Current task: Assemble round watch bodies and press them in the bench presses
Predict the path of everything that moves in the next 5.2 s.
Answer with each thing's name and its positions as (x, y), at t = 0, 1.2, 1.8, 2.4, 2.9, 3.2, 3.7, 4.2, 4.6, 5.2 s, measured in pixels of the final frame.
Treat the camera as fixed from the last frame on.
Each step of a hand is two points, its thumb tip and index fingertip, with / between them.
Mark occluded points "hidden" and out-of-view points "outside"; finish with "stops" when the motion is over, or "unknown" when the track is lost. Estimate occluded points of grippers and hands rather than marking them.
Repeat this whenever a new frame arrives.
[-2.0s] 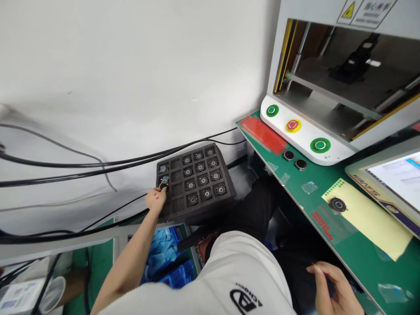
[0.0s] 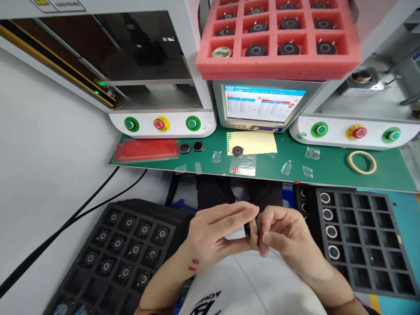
round black and rose-gold watch body: (252, 231) (246, 228) (232, 210) (239, 217) (248, 223) (259, 225) (249, 232) (251, 242) (250, 246) (253, 239)
left hand: (257, 243)/(262, 211) (253, 244)/(256, 210) (231, 202)/(241, 213) (243, 213)/(251, 220) (253, 230)/(263, 221) (261, 231)/(270, 214) (244, 217)/(257, 238) (247, 220)/(258, 248) (248, 217)/(258, 250) (251, 218)/(257, 251)
right hand: (260, 236)/(264, 242) (251, 227)/(263, 222) (287, 235)/(292, 236) (253, 218)/(252, 201) (255, 224)/(243, 211) (260, 220)/(254, 217) (257, 252)/(264, 213) (249, 265)/(269, 229) (255, 276)/(274, 231) (256, 268)/(275, 222)

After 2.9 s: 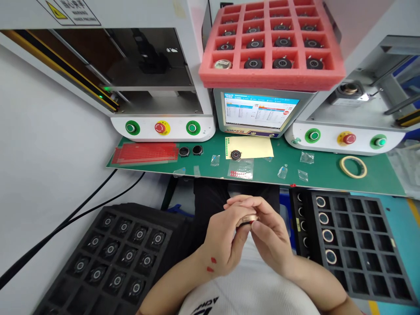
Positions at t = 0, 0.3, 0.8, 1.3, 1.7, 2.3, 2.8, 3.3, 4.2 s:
round black and rose-gold watch body: (247, 220) (257, 223) (247, 228) (250, 237) (250, 241) (253, 236) (252, 226) (278, 188) (283, 193)
left hand: (251, 227)/(260, 219) (258, 228)/(267, 212) (243, 213)/(255, 234) (245, 215)/(256, 242) (247, 212)/(256, 244) (249, 214)/(255, 246) (251, 204)/(259, 228) (243, 163)/(242, 159) (237, 153)/(236, 152)
right hand: (253, 221)/(242, 208) (258, 217)/(252, 214) (255, 247)/(261, 209) (248, 261)/(266, 222) (253, 269)/(270, 223) (254, 264)/(272, 217) (257, 255)/(270, 214) (279, 197)/(293, 188) (284, 202)/(297, 196)

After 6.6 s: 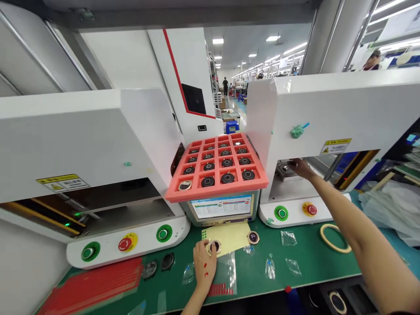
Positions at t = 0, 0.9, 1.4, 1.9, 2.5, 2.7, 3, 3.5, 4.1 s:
round black and rose-gold watch body: (290, 165) outside outside outside outside outside outside outside outside
left hand: (212, 245)/(210, 245) outside outside outside outside outside outside outside outside
right hand: (287, 161)/(289, 160) outside outside outside outside outside outside outside outside

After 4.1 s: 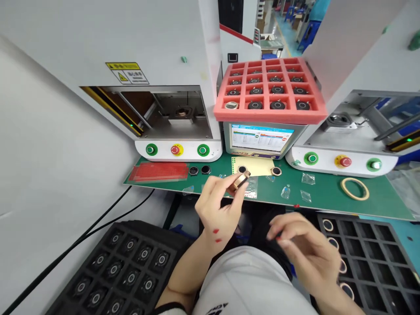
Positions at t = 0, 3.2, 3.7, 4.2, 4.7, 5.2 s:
round black and rose-gold watch body: (183, 112) (183, 112) (176, 108) (195, 142) (220, 187) (224, 182)
left hand: (244, 185)/(244, 178) (188, 124)/(186, 125) (182, 104)/(180, 107) unknown
right hand: (275, 239)/(276, 242) (260, 215)/(263, 221) unknown

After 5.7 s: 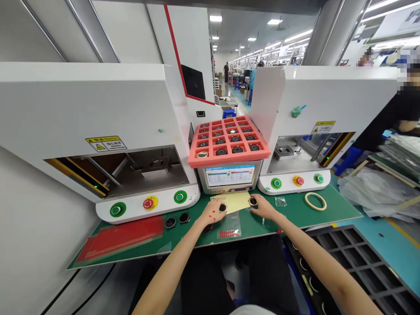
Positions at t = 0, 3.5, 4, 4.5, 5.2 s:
round black and rose-gold watch body: (253, 202) hidden (283, 150) stops
round black and rose-gold watch body: (222, 207) hidden (157, 163) stops

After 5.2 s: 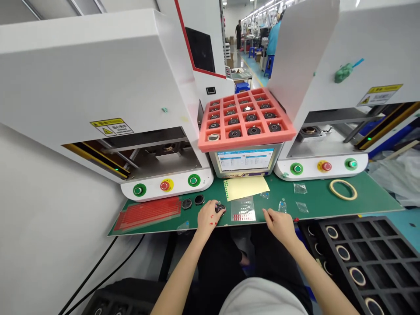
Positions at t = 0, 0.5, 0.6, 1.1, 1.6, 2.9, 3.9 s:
round black and rose-gold watch body: (219, 208) (220, 210) (218, 210) (238, 238) (244, 253) (243, 238) (229, 226)
left hand: (222, 209)/(219, 205) (225, 211)/(222, 209) (225, 209)/(222, 210) (244, 233)/(244, 229) (241, 251)/(250, 238) (240, 236)/(244, 224) (238, 221)/(233, 214)
right hand: (263, 209)/(269, 221) (263, 216)/(269, 229) (261, 217)/(267, 230) (251, 231)/(249, 227) (256, 244)/(255, 242) (258, 235)/(251, 235) (252, 227)/(259, 224)

